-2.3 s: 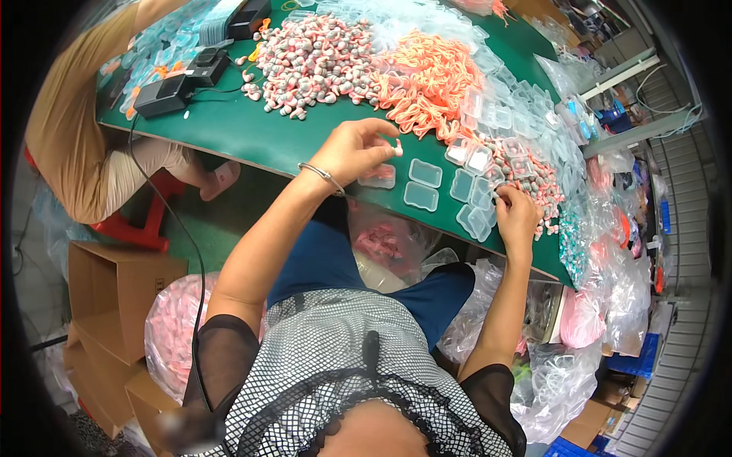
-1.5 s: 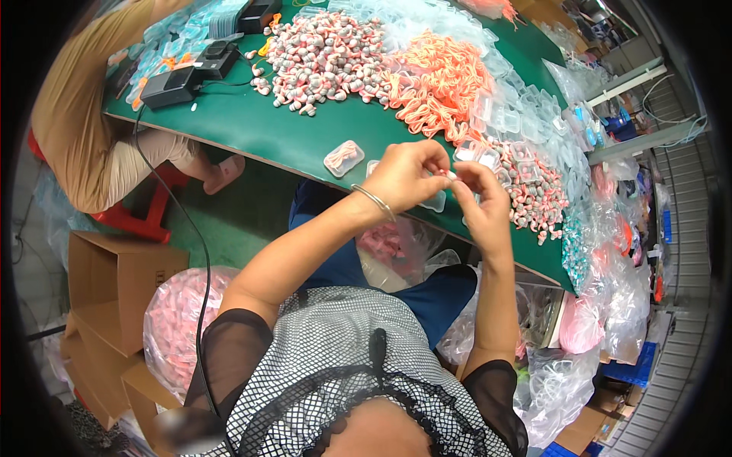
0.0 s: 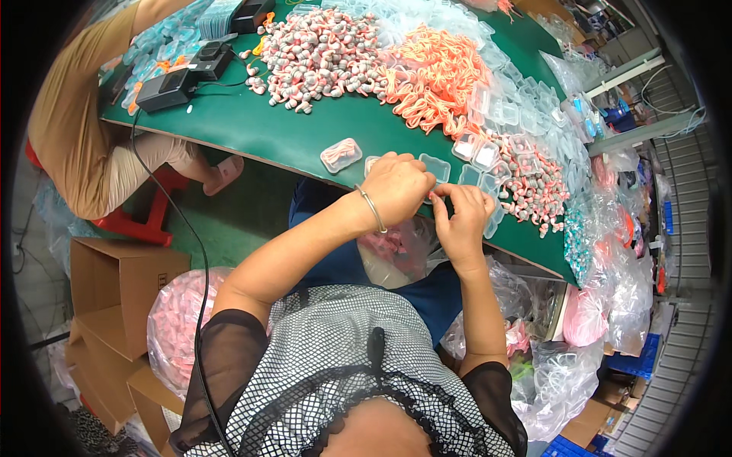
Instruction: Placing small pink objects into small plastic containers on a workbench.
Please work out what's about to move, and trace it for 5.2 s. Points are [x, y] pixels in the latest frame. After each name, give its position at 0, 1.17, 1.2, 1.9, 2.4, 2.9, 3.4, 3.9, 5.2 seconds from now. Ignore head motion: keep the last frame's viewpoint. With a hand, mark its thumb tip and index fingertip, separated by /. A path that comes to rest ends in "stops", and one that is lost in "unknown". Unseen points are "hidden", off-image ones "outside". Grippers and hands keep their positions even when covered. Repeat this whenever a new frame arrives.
small clear plastic case: [432, 183] [436, 191] [436, 190] [427, 192] [427, 189] [430, 187] [431, 184] [436, 184] [382, 159]
small clear plastic case: [475, 150] [475, 150] [475, 150] [475, 150] [475, 150] [475, 150] [475, 150] [467, 145] [438, 177]
coiled orange cord: hidden [458, 128] [455, 128] [427, 188] [427, 186] hidden hidden hidden hidden
left hand: [424, 194]/[420, 191] [422, 194]/[423, 182] [424, 194]/[424, 180] [413, 205]/[431, 161] [411, 207]/[421, 176] [413, 202]/[426, 170] [419, 192]/[422, 177] [427, 201]/[438, 177] [382, 91]/[382, 92]
right hand: [433, 198]/[440, 193] [454, 137]/[460, 130] [451, 133]/[458, 126] [439, 190]/[441, 185] [441, 168]/[441, 154] [436, 198]/[439, 179] [430, 193]/[434, 175] [467, 154]/[474, 126] [474, 194]/[466, 188]

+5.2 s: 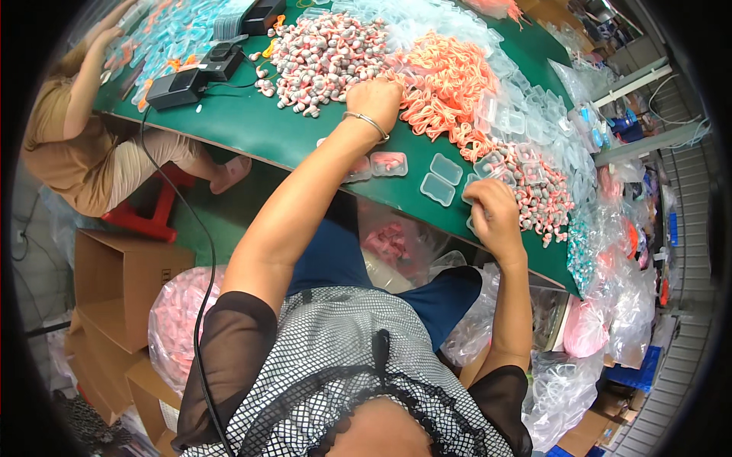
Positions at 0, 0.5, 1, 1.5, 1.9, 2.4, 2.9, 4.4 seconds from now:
pink and grey earplug: hidden hidden [427, 150] [437, 162] [439, 171] [459, 179] [463, 178] hidden
left hand: [389, 97]/[389, 97] [388, 115]/[386, 113] [429, 152]/[425, 151] [439, 163]/[435, 163] [439, 171]/[436, 169] [455, 177]/[452, 177] [378, 96]/[379, 93] [421, 200]/[431, 178]
right hand: [477, 201]/[470, 196] [530, 210]/[529, 202] [508, 207]/[510, 203] [486, 204]/[488, 195] [466, 204]/[465, 197] [452, 188]/[456, 171] [459, 188]/[460, 170] [472, 140]/[467, 129]

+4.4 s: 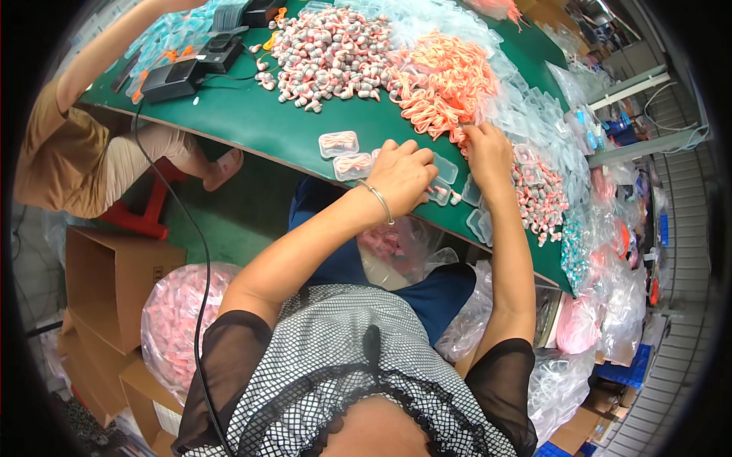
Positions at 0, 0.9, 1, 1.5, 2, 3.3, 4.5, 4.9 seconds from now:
small clear plastic case: [440, 186] [436, 181] [435, 181] [438, 184] [442, 185] [418, 170] stops
coiled orange cord: [461, 134] [435, 184] [431, 183] [437, 186] hidden hidden hidden hidden
left hand: [420, 198]/[431, 177] [419, 199]/[424, 175] [418, 197]/[425, 175] [419, 200]/[424, 176] [436, 191]/[430, 177] [444, 211]/[453, 198] [466, 238]/[477, 226] [469, 244]/[473, 232]
right hand: [470, 139]/[466, 128] [437, 190]/[439, 182] [438, 191]/[441, 184] [453, 173]/[454, 158] [441, 194]/[447, 177] [485, 238]/[494, 220] [490, 230]/[494, 222] [495, 226]/[497, 219]

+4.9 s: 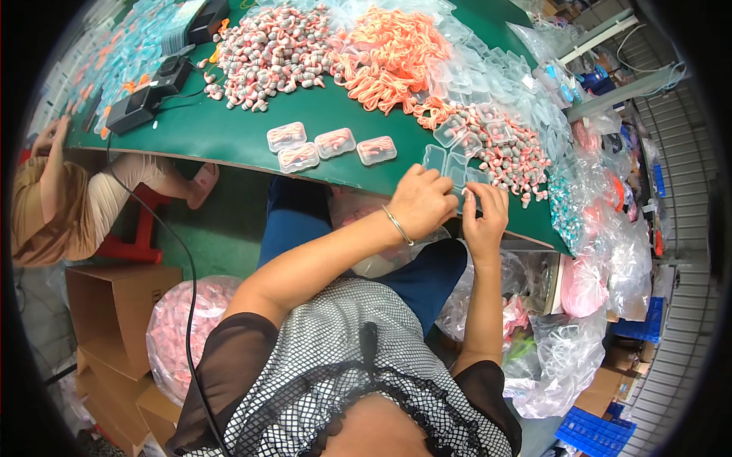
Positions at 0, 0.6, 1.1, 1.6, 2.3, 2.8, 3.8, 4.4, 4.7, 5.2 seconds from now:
small clear plastic case: [460, 197] [432, 182] [429, 179] [435, 181] [438, 183] [437, 185] [433, 187] [437, 185] stops
small clear plastic case: [445, 163] [445, 163] [445, 163] [445, 163] [445, 163] [445, 163] [445, 163] [445, 163] [426, 136] [438, 149]
pink and grey earplug: [464, 192] [437, 187] [436, 181] hidden hidden hidden hidden hidden hidden hidden
coiled orange cord: hidden hidden hidden hidden hidden [439, 108] [433, 180] [435, 182] [436, 182] hidden
left hand: [447, 216]/[448, 203] [409, 175]/[413, 162] [320, 79]/[319, 78] [422, 187]/[422, 182] [425, 186]/[427, 174] [420, 198]/[425, 177] [419, 196]/[430, 160] [420, 198]/[424, 175] [420, 197]/[431, 151] [425, 195]/[432, 170]
right hand: [471, 194]/[471, 185] [442, 189]/[442, 181] [442, 184]/[442, 175] [439, 186]/[440, 181] [455, 154]/[456, 147] [448, 107]/[449, 104] [442, 181]/[440, 174] [452, 166]/[450, 154] [453, 171]/[455, 160] [440, 198]/[444, 176]

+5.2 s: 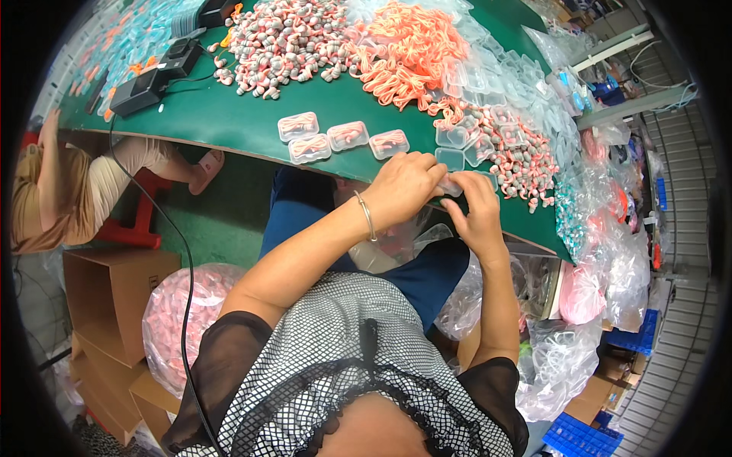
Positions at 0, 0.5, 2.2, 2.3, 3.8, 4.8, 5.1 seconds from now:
small clear plastic case: [297, 127] [297, 127] [339, 116] [339, 116] hidden [356, 232] hidden
small clear plastic case: [309, 149] [309, 149] [339, 129] [339, 129] hidden [367, 237] hidden
small clear plastic case: [348, 136] [348, 136] [359, 123] [359, 123] [372, 118] [375, 221] hidden
small clear plastic case: [389, 144] [389, 144] [380, 129] [380, 129] [394, 140] [386, 226] hidden
small clear plastic case: [450, 187] [447, 192] [394, 126] [394, 126] [419, 127] stops
left hand: [435, 194]/[443, 170] [437, 201]/[434, 184] [357, 150]/[351, 99] [360, 148]/[352, 97] [366, 131]/[373, 103] [370, 250]/[376, 221] [389, 247]/[385, 242]
right hand: [449, 199]/[455, 177] [452, 200]/[454, 183] [376, 147]/[384, 109] [376, 147]/[384, 109] [416, 139]/[423, 100] [388, 233]/[387, 210] [389, 229]/[381, 224]

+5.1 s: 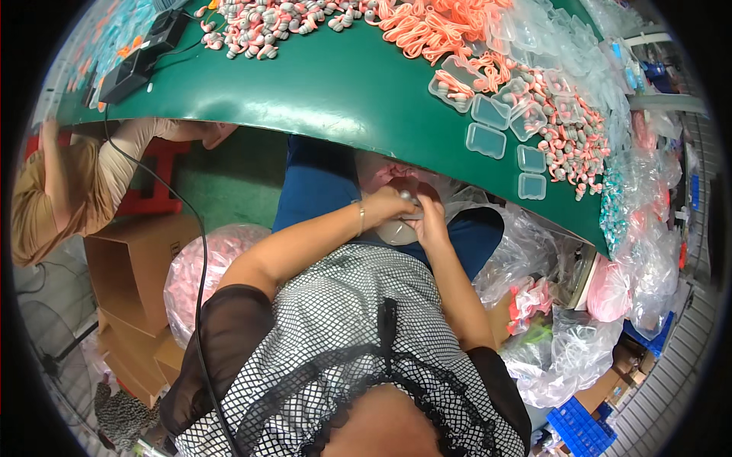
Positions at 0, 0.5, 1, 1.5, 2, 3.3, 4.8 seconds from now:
small clear plastic case: [452, 89] [452, 89] [452, 89] [452, 89] [458, 75] [410, 105] [416, 179]
left hand: [416, 213]/[412, 207] [397, 167]/[392, 157] [378, 153]/[382, 144] [391, 201]/[405, 187] [430, 95]/[439, 64] [388, 131]/[392, 97] [398, 178]/[407, 130]
right hand: [417, 193]/[408, 187] [374, 172]/[375, 164] [385, 166]/[392, 155] [446, 206]/[438, 201] [494, 104]/[500, 92] [423, 128]/[428, 107] [418, 190]/[427, 170]

